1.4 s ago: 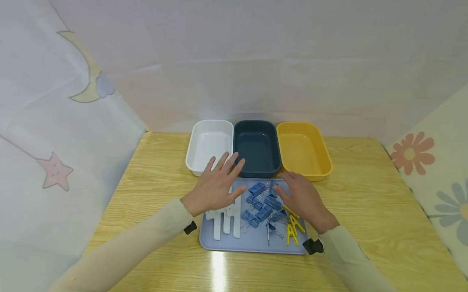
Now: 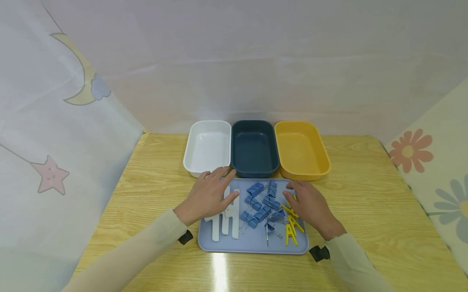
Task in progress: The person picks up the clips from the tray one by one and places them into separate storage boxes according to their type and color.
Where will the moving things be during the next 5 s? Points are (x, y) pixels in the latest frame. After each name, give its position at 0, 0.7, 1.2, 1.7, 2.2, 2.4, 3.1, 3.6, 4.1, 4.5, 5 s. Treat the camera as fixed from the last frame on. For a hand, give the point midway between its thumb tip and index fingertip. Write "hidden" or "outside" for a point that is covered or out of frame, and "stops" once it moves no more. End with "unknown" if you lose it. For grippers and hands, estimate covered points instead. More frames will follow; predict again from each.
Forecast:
left hand: (241, 182) (237, 185) (234, 188) (230, 191) (225, 194) (223, 195) (218, 198) (214, 199) (210, 197) (211, 196) (207, 193)
right hand: (292, 193) (295, 196) (296, 199) (296, 202) (296, 204) (296, 204) (293, 203) (292, 202) (291, 199) stops

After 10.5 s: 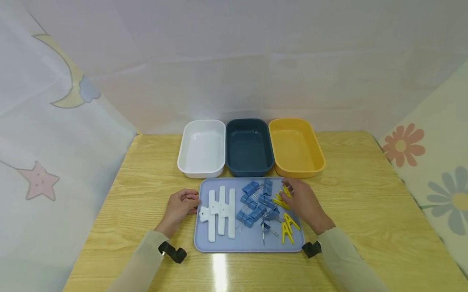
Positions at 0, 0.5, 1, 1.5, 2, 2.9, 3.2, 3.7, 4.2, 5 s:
yellow plastic clothespin: (287, 191) (287, 188) (292, 187) (295, 184) (294, 180) (299, 173) (299, 170) (297, 165) (295, 163) (292, 161)
right hand: (287, 189) (286, 186) (290, 183) (293, 180) (293, 177) (298, 172) (298, 168) (297, 162) (298, 154) (296, 150)

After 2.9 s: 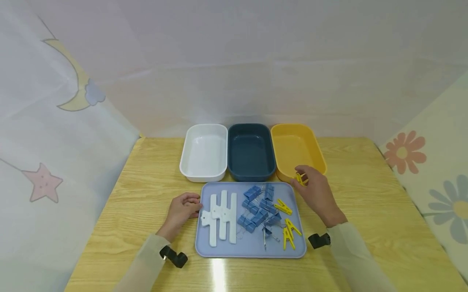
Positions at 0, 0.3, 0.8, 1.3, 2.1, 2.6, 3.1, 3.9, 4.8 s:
yellow plastic clothespin: (301, 178) (301, 175) (298, 170) (296, 168) (294, 165) (293, 163) (289, 163) (284, 167) (284, 167)
right hand: (299, 177) (300, 173) (299, 167) (300, 159) (298, 155) (298, 153) (294, 154) (289, 160) (287, 161)

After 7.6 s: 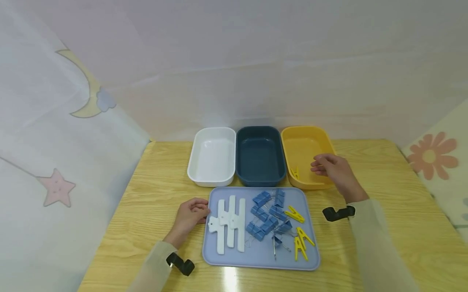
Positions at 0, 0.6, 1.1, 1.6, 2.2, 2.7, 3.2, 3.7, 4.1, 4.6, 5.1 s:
right hand: (322, 158) (323, 162) (323, 170) (322, 179) (314, 182) (311, 180) (307, 187) (304, 193) (302, 199) (297, 204) (294, 208)

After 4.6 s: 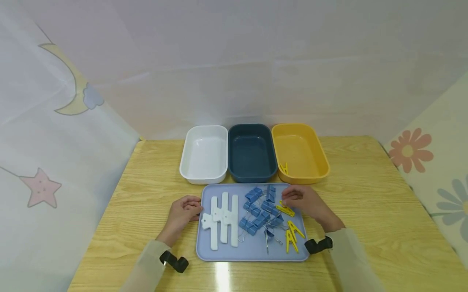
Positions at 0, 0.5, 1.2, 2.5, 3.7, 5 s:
yellow plastic clothespin: (286, 208) (286, 208) (283, 206) (284, 204) (288, 194) (289, 187)
right hand: (289, 199) (285, 203) (283, 205) (287, 196) (293, 187) (296, 183)

